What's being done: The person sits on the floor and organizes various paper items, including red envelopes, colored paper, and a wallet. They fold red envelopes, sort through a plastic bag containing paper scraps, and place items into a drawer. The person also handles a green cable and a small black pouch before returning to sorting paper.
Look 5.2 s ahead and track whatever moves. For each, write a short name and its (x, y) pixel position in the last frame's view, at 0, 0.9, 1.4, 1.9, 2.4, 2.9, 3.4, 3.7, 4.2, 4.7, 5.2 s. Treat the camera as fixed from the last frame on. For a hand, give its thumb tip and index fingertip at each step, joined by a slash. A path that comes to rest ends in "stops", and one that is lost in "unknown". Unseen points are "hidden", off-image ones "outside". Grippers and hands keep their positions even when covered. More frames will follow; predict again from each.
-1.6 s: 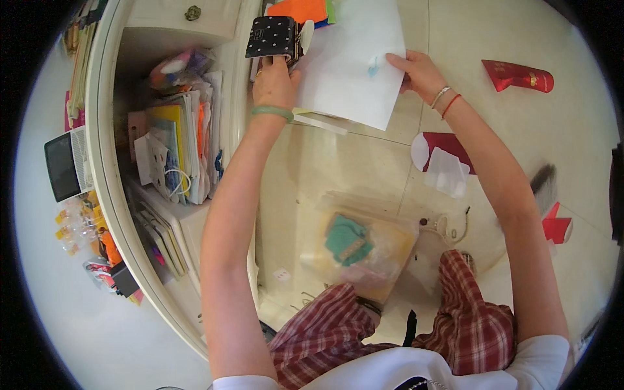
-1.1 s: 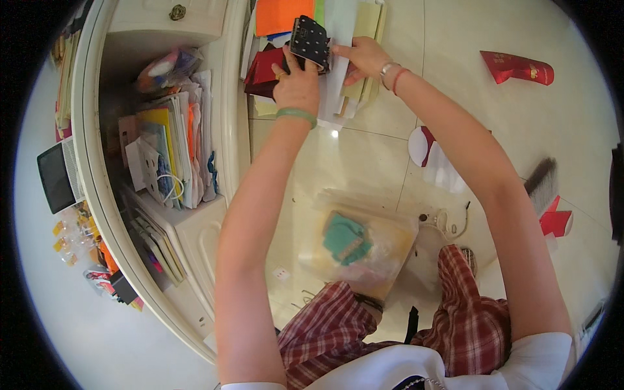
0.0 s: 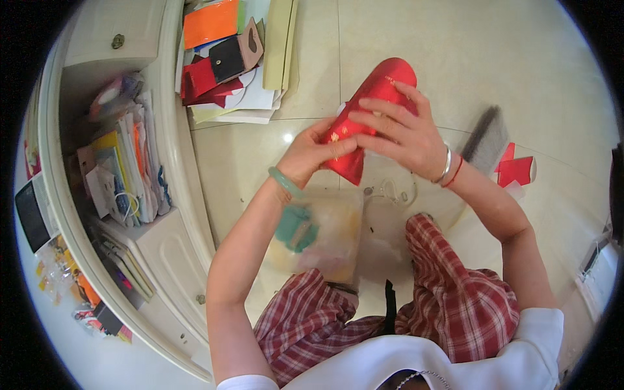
bright red envelope with gold print: (369, 115) (343, 264) (346, 236) (308, 196) (333, 170) (324, 148) stops
maroon envelope with white flap: (387, 111) (387, 111) (387, 111) (378, 105) (378, 122) (344, 185) (343, 229) (330, 239) (285, 179) (303, 167) (303, 167)
silver coin: hidden hidden hidden hidden hidden hidden hidden hidden hidden (366, 186) (302, 248)
left hand: (351, 140)/(351, 121) (321, 215)/(330, 181) (326, 224)/(325, 201) (310, 187)/(314, 183) (346, 189)/(312, 137) (360, 237)/(351, 168) (355, 259)/(353, 185) (353, 253)/(357, 187) (294, 186)/(290, 174) (300, 180)/(290, 166) (289, 259)/(304, 244)
right hand: (382, 140)/(362, 134) (396, 251)/(392, 248) (369, 238)/(371, 220) (408, 99)/(407, 86) (405, 154)/(399, 147) (381, 198)/(374, 178) (384, 250)/(377, 254) (399, 233)/(393, 196) (374, 187)/(370, 181) (374, 194)/(370, 185) (331, 232)/(323, 227)

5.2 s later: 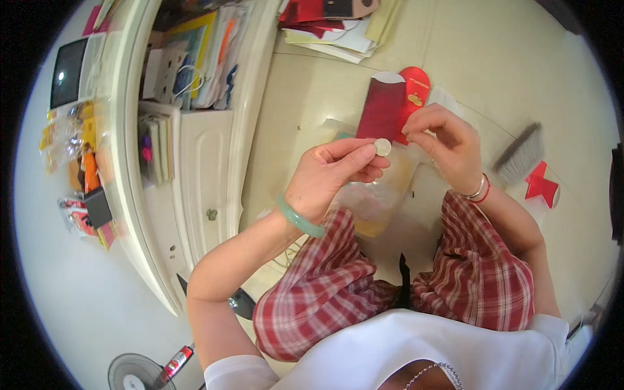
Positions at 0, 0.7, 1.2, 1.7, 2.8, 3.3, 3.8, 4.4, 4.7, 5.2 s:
silver coin: (382, 147) (253, 225) (225, 245) (202, 262) (237, 274) (238, 267) (210, 291) (211, 263) (206, 261) (212, 254)
white drawer with metal knob: (208, 200) (208, 200) (222, 206) (264, 215) (286, 219) stops
yellow plush glove: hidden hidden hidden (213, 249) (213, 249) (218, 253) (212, 261) (208, 266) (206, 269) (201, 270)
small black zip pouch: hidden hidden hidden hidden (238, 261) (235, 270) (212, 289) (213, 271) (207, 262) (213, 265)
blue plush glove: hidden hidden hidden (194, 265) (194, 265) (194, 265) (194, 265) (207, 259) (206, 257) (211, 253)
left hand: (370, 149)/(380, 149) (248, 229)/(256, 224) (213, 248)/(218, 241) (198, 266)/(201, 258) (234, 274)/(237, 273) (234, 267)/(238, 266) (208, 290)/(212, 287) (208, 267)/(214, 259) (203, 265)/(207, 259) (209, 257)/(212, 253)
right hand: (413, 140)/(410, 130) (222, 192)/(232, 191) (217, 205)/(227, 206) (259, 228)/(266, 230) (270, 238)/(274, 231) (232, 238)/(230, 241) (225, 244)/(220, 245) (230, 251)/(222, 257) (228, 241)/(219, 245) (237, 244)/(230, 248)

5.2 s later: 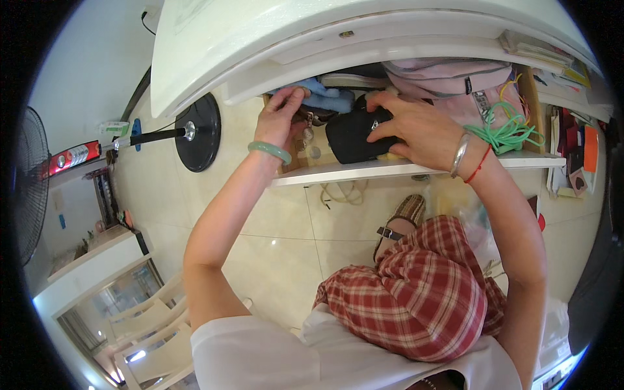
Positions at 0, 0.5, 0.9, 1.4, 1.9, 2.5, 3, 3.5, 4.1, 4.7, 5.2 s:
silver coin: (304, 92) (281, 115) (302, 129) (291, 130) (282, 132) hidden hidden hidden hidden hidden hidden
yellow plush glove: (398, 152) (409, 155) (418, 158) stops
small black zip pouch: (358, 135) (360, 141) (351, 149) (351, 149) (351, 149) (351, 149) (338, 140) (330, 136) stops
blue plush glove: (320, 95) (296, 105) (319, 108) (392, 111) (286, 118) (301, 99) (301, 111) stops
brown monogram wallet: (314, 115) (302, 135) (332, 142) (352, 135) (376, 126) (397, 117) (395, 116) (391, 112) (385, 108) (390, 115) (395, 123)
bundled green cable: (503, 132) (503, 132) (503, 132) (503, 132) (503, 132) (503, 132) (503, 132) (503, 132) (474, 146) (476, 148) (455, 122)
left hand: (300, 91)/(304, 91) (275, 115)/(282, 111) (295, 130)/(305, 128) (304, 142)/(309, 139) (278, 132)/(284, 132) (302, 132)/(308, 127) (321, 141)/(323, 138) (320, 146)/(322, 141) (357, 141)/(362, 135) (427, 121)/(437, 117) (385, 157)/(386, 151)
right hand: (395, 147)/(377, 137) (377, 138)/(381, 127) (364, 131)/(365, 124) (424, 108)/(418, 86) (407, 105)/(401, 99) (423, 112)/(428, 96) (426, 120)/(433, 119) (490, 136)/(490, 121) (482, 155)/(491, 138) (493, 158)/(493, 135) (477, 136)/(476, 103)

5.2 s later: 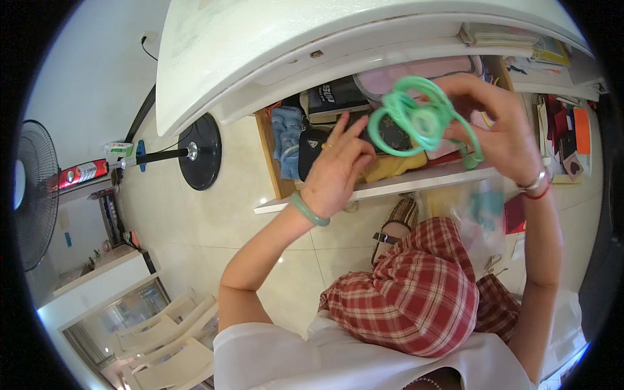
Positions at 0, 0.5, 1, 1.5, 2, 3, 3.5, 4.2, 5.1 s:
silver coin: hidden (332, 180) hidden hidden hidden hidden (379, 208) (446, 215) hidden
small black zip pouch: (314, 151) (314, 151) (315, 150) (315, 150) (303, 154) (321, 163) (396, 190) (470, 211) (518, 160)
bundled green cable: (417, 117) (296, 121) (284, 164) (295, 173) (300, 177) (296, 164) stops
left hand: (366, 161)/(367, 155) (324, 176)/(333, 171) (279, 171)/(288, 155) (261, 173)/(266, 169) (289, 195)/(291, 193) (318, 178)/(322, 173) (376, 208)/(383, 201) (444, 210)/(448, 207) (484, 190)/(493, 187)
right hand: (443, 128)/(437, 97) (325, 135)/(331, 115) (312, 193)/(304, 159) (338, 182)/(330, 181) (318, 150)/(317, 143) (342, 149)/(342, 149) (404, 163)/(395, 145) (497, 198)/(503, 188) (533, 168)/(524, 169)

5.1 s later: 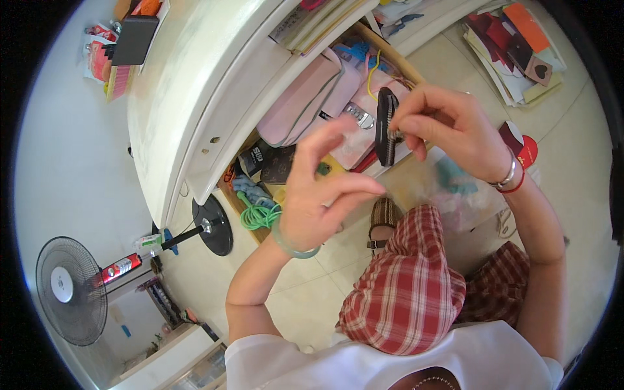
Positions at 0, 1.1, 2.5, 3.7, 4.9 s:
small black zip pouch: (387, 127) (371, 145) (381, 146) (347, 206) (275, 203)
left hand: (368, 178)/(372, 172) (354, 159)/(363, 154) (370, 188)/(354, 179) (307, 228)/(300, 199) (265, 218)/(256, 193)
right hand: (405, 124)/(400, 131) (391, 186)/(389, 176) (393, 169)/(385, 165) (347, 221)/(335, 192) (302, 207)/(292, 194)

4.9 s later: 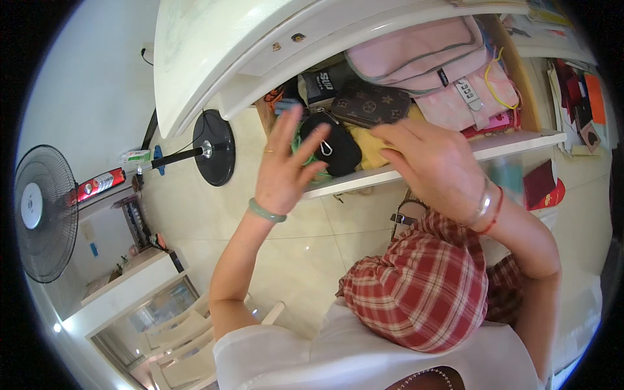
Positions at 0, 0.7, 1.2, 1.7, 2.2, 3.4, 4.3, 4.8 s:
maroon envelope with white flap: (539, 182) (539, 182) (539, 182) (539, 182) (539, 182) (551, 186) (546, 117) (574, 130)
white drawer with metal knob: (405, 170) (395, 106) (375, 47) stops
red diamonds playing card: hidden hidden (365, 118) (366, 119) hidden (530, 150) stops
left hand: (308, 158)/(312, 126) (364, 166)/(379, 143) (331, 168)/(314, 161) (356, 138)/(350, 132) (465, 123)/(463, 104) (541, 182)/(536, 168) (539, 109)/(538, 91) (572, 119)/(574, 97)
right hand: (389, 160)/(386, 142) (423, 147)/(410, 132) (517, 189)/(513, 176) (519, 235)/(517, 229) (499, 233)/(496, 227) (541, 200)/(534, 196) (589, 122)/(584, 124) unknown

